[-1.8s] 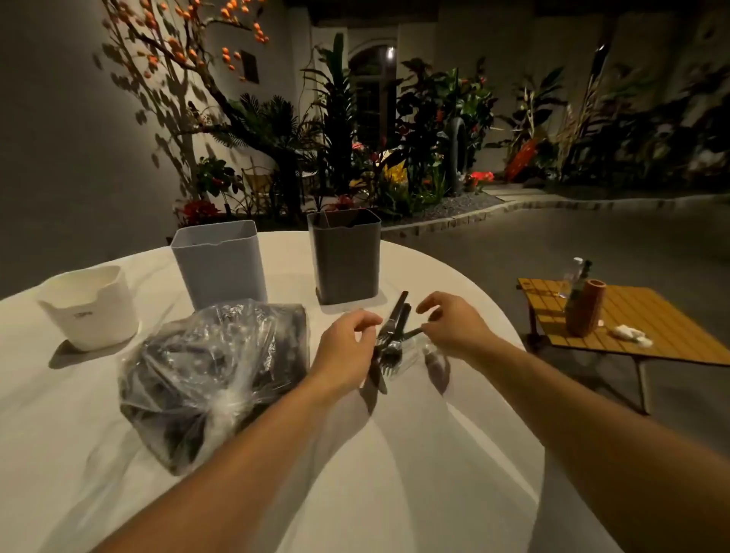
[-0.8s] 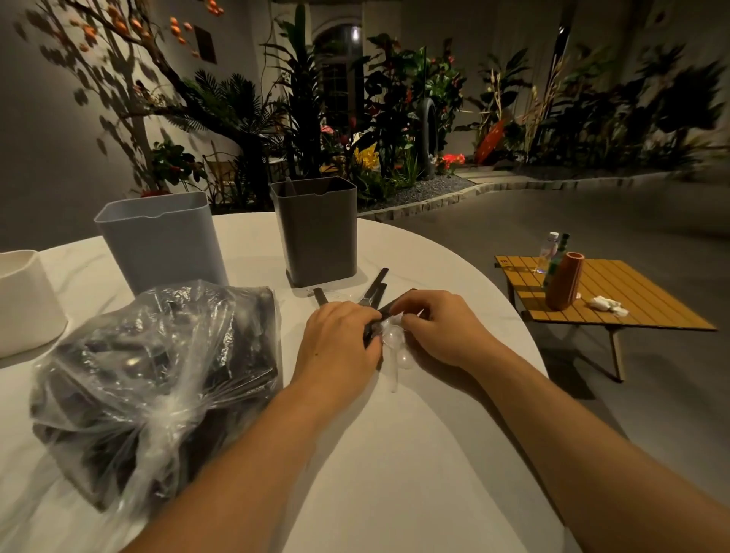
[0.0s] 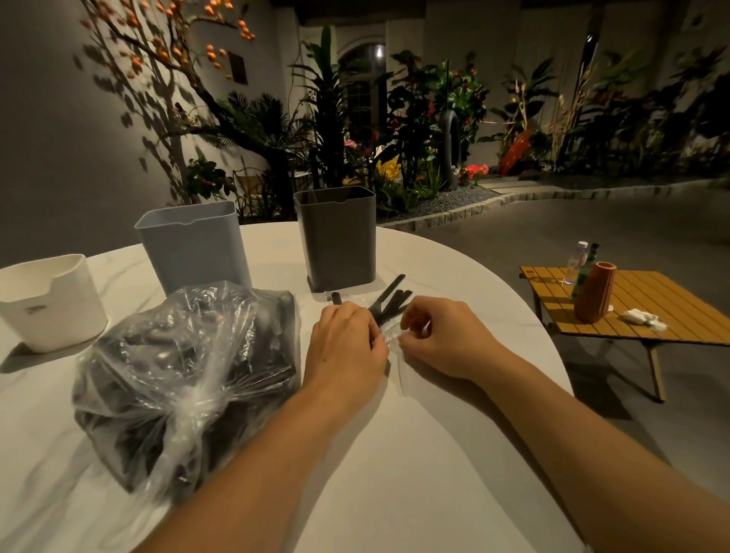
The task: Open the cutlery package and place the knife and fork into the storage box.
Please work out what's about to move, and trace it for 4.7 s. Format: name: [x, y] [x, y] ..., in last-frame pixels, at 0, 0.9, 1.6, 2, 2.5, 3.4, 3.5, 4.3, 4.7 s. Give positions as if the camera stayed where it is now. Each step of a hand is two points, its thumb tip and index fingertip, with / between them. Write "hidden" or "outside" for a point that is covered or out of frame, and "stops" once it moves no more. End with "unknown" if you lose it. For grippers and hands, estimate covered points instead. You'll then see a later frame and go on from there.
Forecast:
clear plastic spoons: [395, 333] [385, 305] [397, 308] [343, 268] [262, 208] outside outside [33, 295] hidden
left hand: [385, 326]/[379, 328] [356, 313]/[358, 320] [392, 318]/[389, 320] [371, 260]/[396, 254] [259, 209]/[289, 234] outside outside outside/[7, 237] [52, 212]/[73, 211]
right hand: [395, 335]/[399, 323] [382, 335]/[394, 329] [406, 276]/[404, 278] [366, 235]/[350, 229] [269, 214]/[260, 198] outside outside [33, 246]/[21, 247] [91, 225]/[82, 228]

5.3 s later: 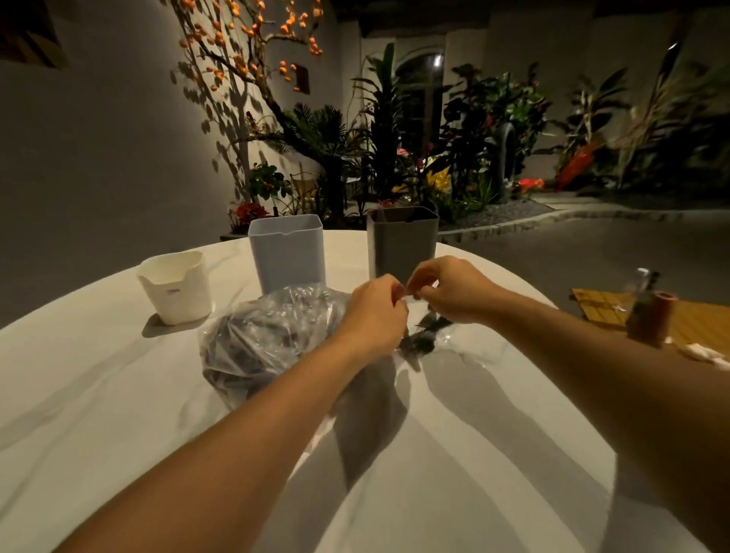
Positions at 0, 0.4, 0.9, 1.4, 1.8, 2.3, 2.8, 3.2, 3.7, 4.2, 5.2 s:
bunch of dark forks: [427, 333] [434, 325] [423, 326] [406, 305] [402, 291] [402, 265] [416, 241] [409, 246] [406, 223] [328, 165] [276, 227]
left hand: [403, 295]/[407, 290] [439, 349]/[420, 319] [422, 329]/[417, 319] [407, 299]/[368, 277] [419, 321]/[395, 284] [429, 295]/[418, 268] [423, 271]/[421, 268] [409, 250]/[425, 270] [414, 230]/[438, 266] [316, 177]/[326, 188] [242, 171]/[255, 189]
right hand: [418, 291]/[405, 290] [432, 333]/[416, 314] [415, 337]/[407, 321] [411, 334]/[406, 305] [410, 300]/[404, 287] [405, 272]/[404, 263] [407, 245]/[407, 245] [426, 235]/[409, 242] [414, 212]/[409, 202] [338, 163]/[328, 133] [292, 211]/[277, 188]

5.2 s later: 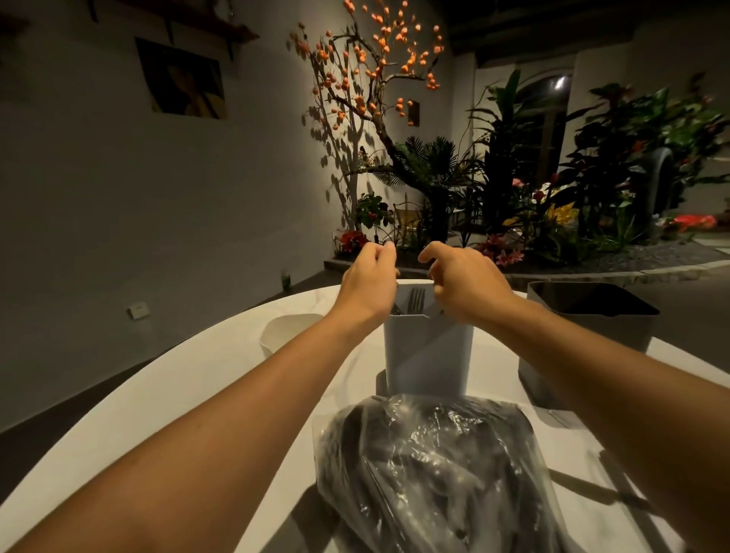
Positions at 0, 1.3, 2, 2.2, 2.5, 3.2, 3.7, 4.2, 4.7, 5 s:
pair of dark knives: [616, 490] [616, 490] [616, 483] [621, 480] [628, 480] [648, 498] [656, 490] [672, 522] [708, 491] [701, 399]
left hand: [388, 238]/[400, 260] [684, 540]/[606, 485] [653, 544]/[612, 487] [653, 542]/[605, 503] [649, 544]/[623, 501] [704, 537]/[675, 520] [646, 488]/[660, 495] outside/[682, 550] [691, 520]/[707, 523] [709, 454]/[707, 449]
right hand: [437, 283]/[420, 253] [684, 507]/[671, 479] [717, 502]/[670, 464] outside/[704, 469] [711, 535]/[658, 477] [650, 535]/[628, 481] [685, 516]/[669, 476] [693, 544]/[671, 493] [720, 506]/[714, 474] outside/[724, 444]

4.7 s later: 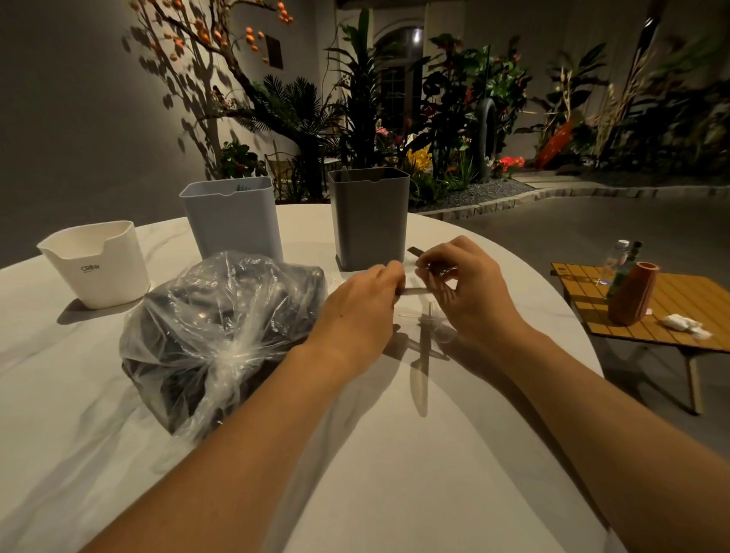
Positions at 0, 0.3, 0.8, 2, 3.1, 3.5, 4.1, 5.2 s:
pair of dark knives: [420, 279] [390, 200] [367, 215] [384, 200] [364, 122] [365, 68] [352, 165] hidden
single dark fork: [422, 257] [418, 220] [401, 230] [401, 208] [346, 127] [338, 93] [312, 140] hidden
left hand: [397, 289]/[403, 287] [388, 231]/[387, 229] [367, 236]/[369, 245] [391, 194]/[400, 237] [354, 127]/[364, 157] [345, 84]/[366, 95] [319, 130]/[338, 136] [205, 120]/[227, 140]
right hand: [422, 283]/[418, 264] [398, 218]/[397, 224] [376, 234]/[372, 245] [380, 175]/[379, 137] [373, 102]/[372, 89] [376, 42]/[373, 26] [348, 117]/[351, 101] [265, 156]/[244, 141]

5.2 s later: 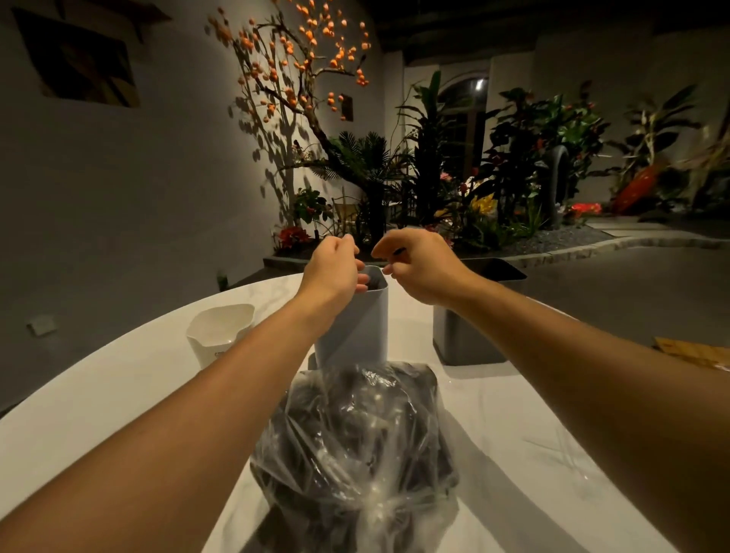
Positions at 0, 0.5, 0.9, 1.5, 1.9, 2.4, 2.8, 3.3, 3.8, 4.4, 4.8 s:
clear plastic spoons: [561, 454] [561, 454] [561, 454] [561, 454] [561, 454] [542, 451] [544, 405] [554, 416] [543, 405] [546, 425] [560, 414]
left hand: [344, 235]/[358, 250] [494, 343]/[503, 336] [506, 463]/[484, 386] [503, 413]/[485, 389] [528, 443]/[519, 413] [525, 432]/[516, 421] [515, 395]/[513, 395] [528, 408]/[548, 430] [518, 410]/[539, 445] [518, 374]/[565, 439] [542, 386]/[564, 450]
right hand: [392, 265]/[373, 249] [538, 335]/[515, 334] [535, 471]/[527, 414] [511, 426]/[503, 405] [532, 436]/[553, 413] [535, 441]/[541, 429] [557, 392]/[550, 401] [560, 396]/[549, 410] [555, 397]/[532, 411] [543, 414]/[545, 421] [537, 424]/[536, 388]

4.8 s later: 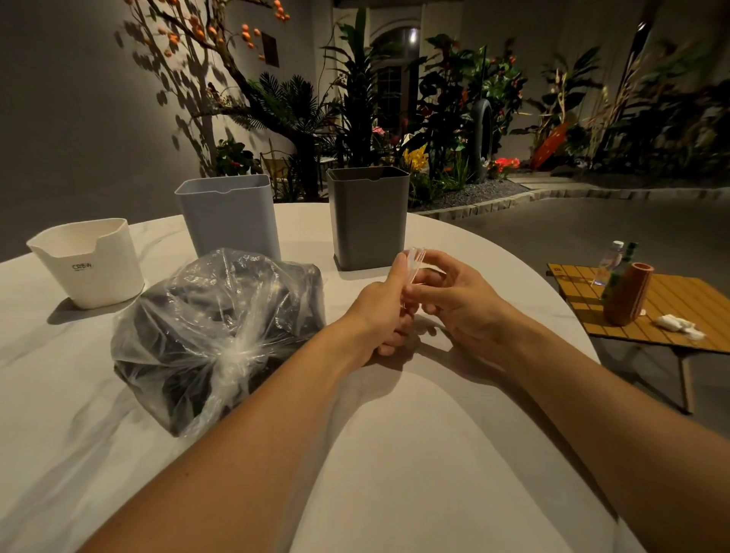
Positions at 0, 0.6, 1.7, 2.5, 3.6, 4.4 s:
knotted clear plastic bag of cutlery: [219, 336] [219, 336] [219, 336] [219, 336] [219, 336] [236, 341]
clear plastic spoons: [412, 271] [397, 267] [270, 211] [8, 187] [76, 240] hidden
left hand: [403, 254]/[420, 308] [390, 257]/[393, 258] [276, 211]/[265, 205] [18, 191]/[8, 181] [47, 199]/[57, 199] [170, 240]/[168, 246]
right hand: [400, 291]/[402, 262] [401, 287]/[406, 287] [279, 206]/[271, 196] [9, 181]/[5, 175] [81, 213]/[76, 213] [177, 251]/[193, 257]

